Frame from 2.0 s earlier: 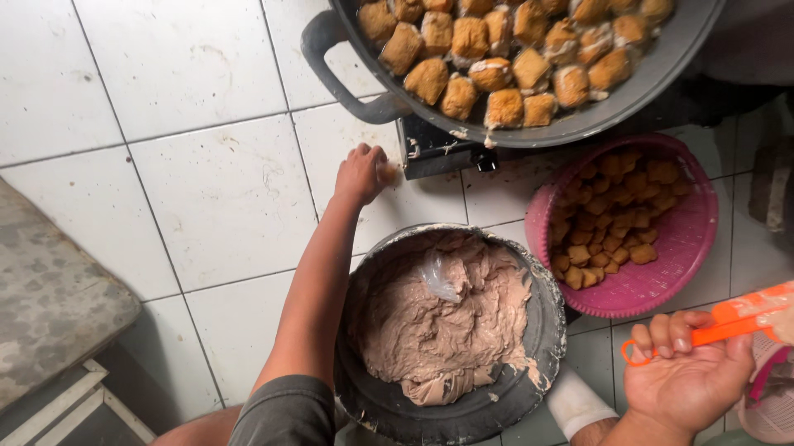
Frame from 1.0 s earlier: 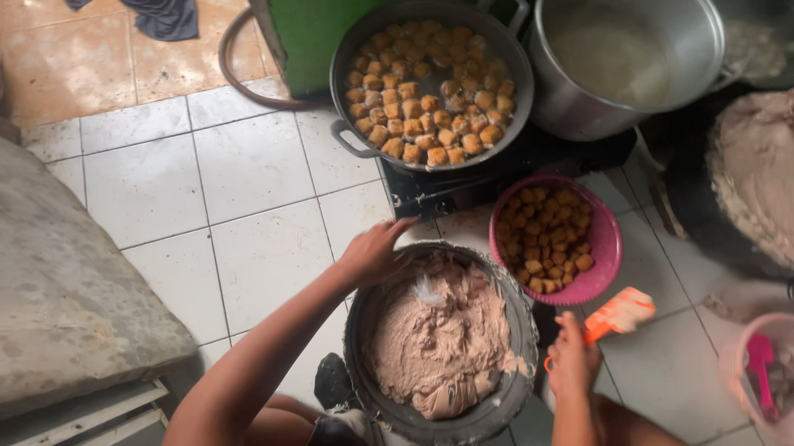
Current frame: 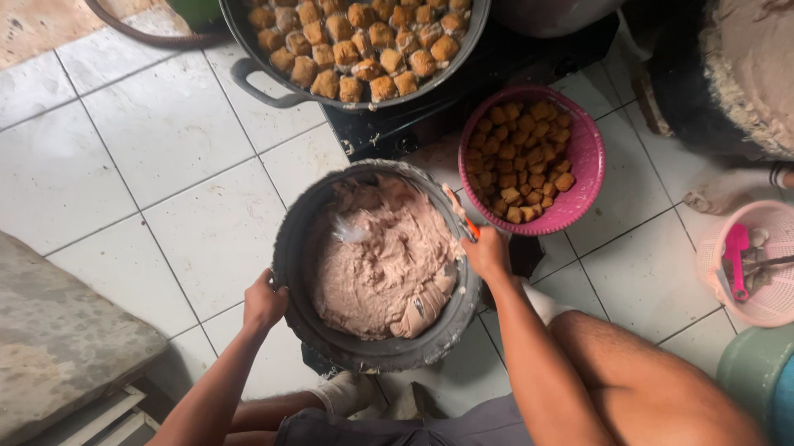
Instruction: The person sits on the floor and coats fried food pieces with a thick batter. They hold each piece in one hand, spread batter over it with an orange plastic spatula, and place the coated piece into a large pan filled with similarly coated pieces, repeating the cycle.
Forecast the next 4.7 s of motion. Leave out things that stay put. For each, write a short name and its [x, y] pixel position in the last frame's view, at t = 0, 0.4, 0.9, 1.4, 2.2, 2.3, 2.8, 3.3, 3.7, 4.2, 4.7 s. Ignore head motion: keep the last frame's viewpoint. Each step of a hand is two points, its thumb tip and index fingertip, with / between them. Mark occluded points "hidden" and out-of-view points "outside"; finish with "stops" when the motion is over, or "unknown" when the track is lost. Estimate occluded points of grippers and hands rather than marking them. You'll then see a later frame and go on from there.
orange plastic spatula: [466, 223] [484, 178] [521, 150] [432, 194] [447, 235] [440, 232] [416, 281] [388, 268] [393, 261] [416, 238] [410, 245]
fried tofu piece: hidden hidden [483, 165] [392, 243] [409, 269] [394, 265] [330, 257] [312, 250] [330, 234] [363, 234] [318, 241]
left hand: [283, 288]/[276, 275] [280, 295]/[271, 286] [307, 273]/[301, 266] [375, 252]/[387, 220] [399, 275]/[400, 267] [387, 268]/[387, 264] [327, 259]/[320, 264] [307, 250]/[305, 258] [334, 240]/[326, 238] [362, 276]/[334, 216] [329, 260]/[315, 231]
right hand: [461, 239]/[470, 234] [468, 207]/[471, 199] [486, 164]/[492, 163] [409, 233]/[401, 226] [421, 270]/[413, 264] [428, 261]/[421, 255] [422, 292]/[415, 294] [400, 274]/[390, 278] [418, 266]/[408, 279] [428, 259]/[432, 245] [431, 267]/[435, 251]

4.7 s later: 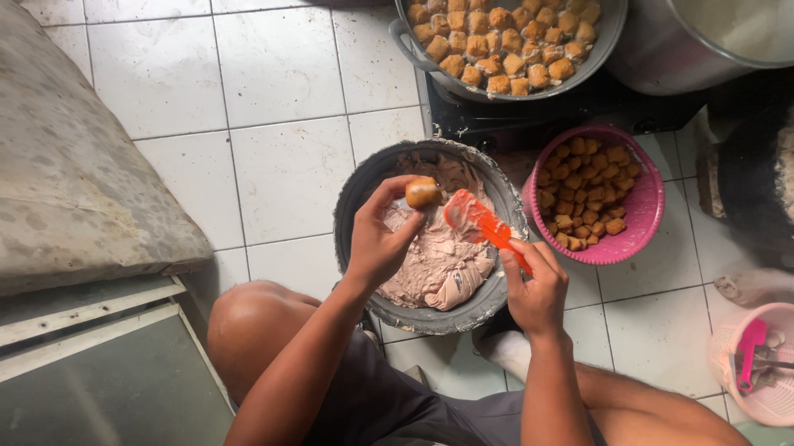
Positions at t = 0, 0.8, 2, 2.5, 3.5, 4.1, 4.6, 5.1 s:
orange plastic spatula: [490, 227] [570, 234] [596, 196] [595, 188] [461, 270] [442, 245] [495, 256] [471, 275]
black basin of pink batter: [431, 235] [431, 235] [409, 254] [431, 236] stops
fried tofu piece: [422, 193] [467, 150] hidden hidden hidden hidden hidden hidden
fried tofu piece: hidden hidden hidden hidden [380, 247] [403, 251] [468, 285] [421, 239]
left hand: [426, 212]/[423, 184] [467, 155]/[475, 153] [316, 268]/[302, 229] [394, 244]/[375, 194] [375, 239]/[377, 253] [391, 246]/[409, 248] [459, 286]/[473, 273] [426, 242]/[426, 243]
right hand: [504, 251]/[510, 239] [576, 257]/[542, 256] [556, 196]/[573, 204] [557, 182]/[570, 196] [463, 283]/[461, 282] [447, 254]/[438, 254] [482, 290]/[487, 284] [490, 281]/[466, 293]

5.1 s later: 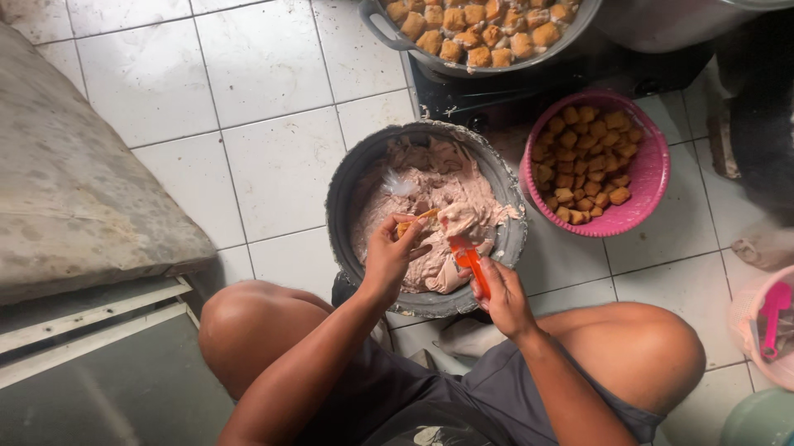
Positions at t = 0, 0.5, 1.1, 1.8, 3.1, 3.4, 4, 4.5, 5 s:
orange plastic spatula: [468, 255] [474, 236] [470, 238] [518, 240] [618, 318] [715, 289] [582, 178] [580, 175] [512, 202]
fried tofu piece: [414, 223] [454, 234] [412, 219] [403, 207] hidden hidden hidden hidden hidden
fried tofu piece: hidden hidden hidden hidden hidden hidden hidden [538, 174] [418, 203]
left hand: [419, 225]/[420, 226] [444, 260]/[433, 204] [419, 229]/[413, 212] [400, 210]/[409, 207] [461, 48]/[487, 53] [402, 166]/[428, 161] [394, 200]/[398, 184] [430, 216]/[438, 198] [420, 201]/[435, 186]
right hand: [487, 260]/[464, 274] [482, 258]/[484, 247] [488, 261]/[492, 249] [523, 264]/[505, 257] [627, 351]/[592, 339] [676, 308]/[673, 298] [548, 178]/[559, 176] [542, 177]/[549, 175] [489, 221]/[495, 211]

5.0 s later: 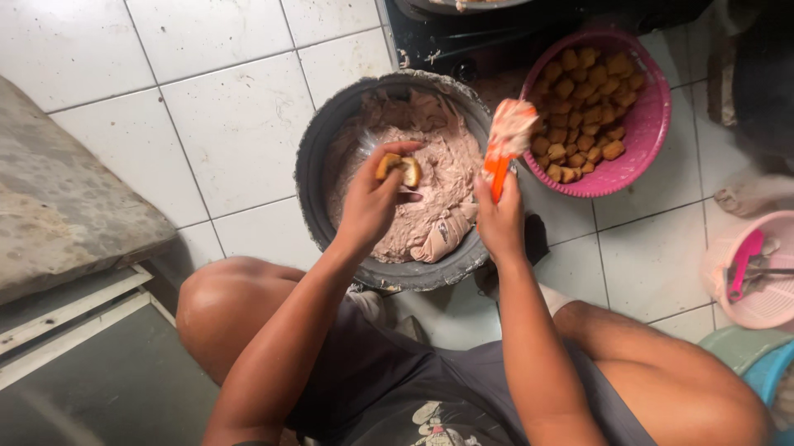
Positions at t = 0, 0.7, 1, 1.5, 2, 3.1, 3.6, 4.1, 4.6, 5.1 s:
orange plastic spatula: [501, 161] [443, 167] [472, 164] [478, 174] [453, 187] [479, 194] [448, 193] [459, 227] [460, 219] [463, 201]
fried tofu piece: [398, 170] [360, 155] [409, 163] [441, 204] [407, 148] [397, 162] [410, 172] [423, 181] hidden hidden
left hand: [401, 167]/[417, 149] [353, 152]/[361, 149] [401, 163]/[413, 152] [442, 203]/[442, 202] [416, 150]/[410, 141] [393, 168]/[404, 142] [410, 193]/[407, 147] [433, 190]/[431, 176] outside [359, 171]/[350, 151]
right hand: [477, 183]/[482, 171] [448, 167]/[442, 159] [474, 177]/[464, 185] [460, 197]/[464, 199] [475, 191]/[464, 208] [483, 208]/[492, 200] [458, 210]/[458, 208] [462, 234]/[469, 240] [461, 225]/[466, 229] [461, 210]/[460, 200]

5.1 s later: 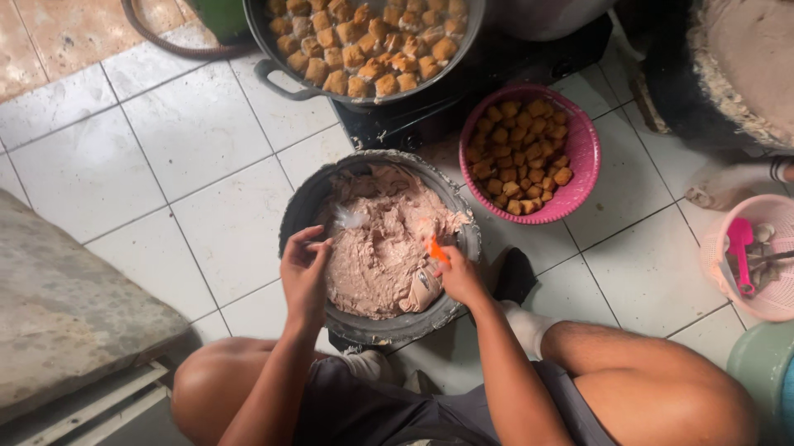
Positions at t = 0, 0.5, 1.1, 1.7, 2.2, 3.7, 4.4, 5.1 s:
orange plastic spatula: [437, 250] [428, 249] [428, 249] [428, 249] [427, 241] [397, 232] [413, 243] [416, 242]
fried tofu piece: hidden hidden hidden [376, 233] [359, 240] [377, 238] [350, 232] [358, 242]
left hand: [330, 243]/[321, 228] [360, 247]/[356, 229] [378, 267]/[375, 248] [373, 236]/[383, 225] [370, 245]/[370, 222] [383, 251]/[350, 207] [360, 244]/[351, 217] [365, 258]/[333, 201]
right hand: [441, 259]/[439, 250] [448, 207]/[452, 204] [491, 159]/[499, 151] [391, 245]/[395, 237] [430, 245]/[432, 244] [414, 259]/[402, 258] [436, 257]/[437, 244] [440, 262]/[440, 259]

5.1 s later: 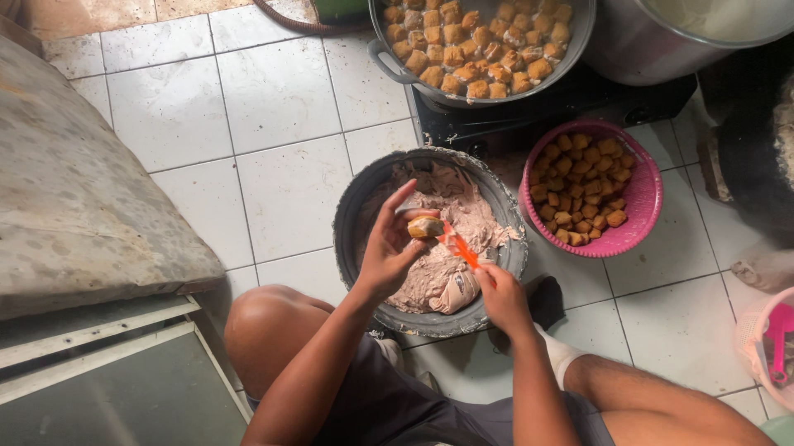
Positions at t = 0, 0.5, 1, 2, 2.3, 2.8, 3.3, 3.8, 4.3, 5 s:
orange plastic spatula: [462, 248] [479, 272] [479, 272] [479, 272] [479, 272] [479, 272] [475, 257] [451, 262] [478, 215] [464, 240]
fried tofu piece: [426, 228] [465, 244] [650, 73] hidden hidden hidden hidden hidden hidden hidden
fried tofu piece: hidden hidden hidden hidden hidden [464, 224] [442, 218] [427, 212] [462, 232] [418, 218]
left hand: [429, 244]/[411, 185] [470, 260]/[465, 219] [471, 259]/[461, 212] [462, 253]/[466, 225] [470, 242]/[474, 217] [464, 224]/[465, 212] [438, 218]/[444, 199] [424, 211]/[422, 205] [459, 239]/[457, 232] [427, 217]/[428, 218]
right hand: [480, 272]/[480, 270] [469, 258]/[471, 238] [646, 77]/[642, 90] [535, 211]/[550, 193] [547, 191]/[558, 188] [482, 236]/[472, 235] [488, 275]/[488, 273] [461, 265]/[450, 272] [470, 237]/[462, 238] [484, 256]/[465, 274]

